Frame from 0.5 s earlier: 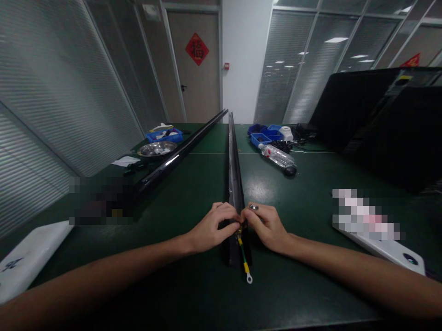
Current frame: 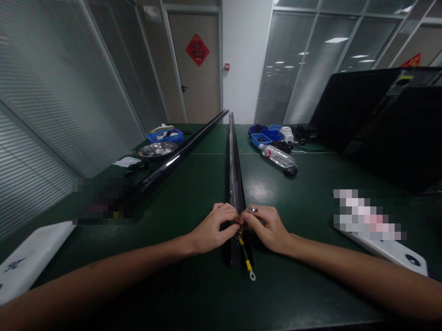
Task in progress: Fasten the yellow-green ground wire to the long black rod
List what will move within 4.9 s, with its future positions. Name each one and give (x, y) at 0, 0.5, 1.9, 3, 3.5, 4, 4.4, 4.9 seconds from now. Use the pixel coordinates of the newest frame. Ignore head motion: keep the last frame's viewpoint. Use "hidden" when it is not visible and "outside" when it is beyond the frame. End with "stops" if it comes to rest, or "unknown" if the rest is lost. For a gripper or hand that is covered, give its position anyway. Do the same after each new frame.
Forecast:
yellow-green ground wire with ring terminals: (245, 255) (245, 254) (241, 257) (236, 254) (240, 257) (237, 256) stops

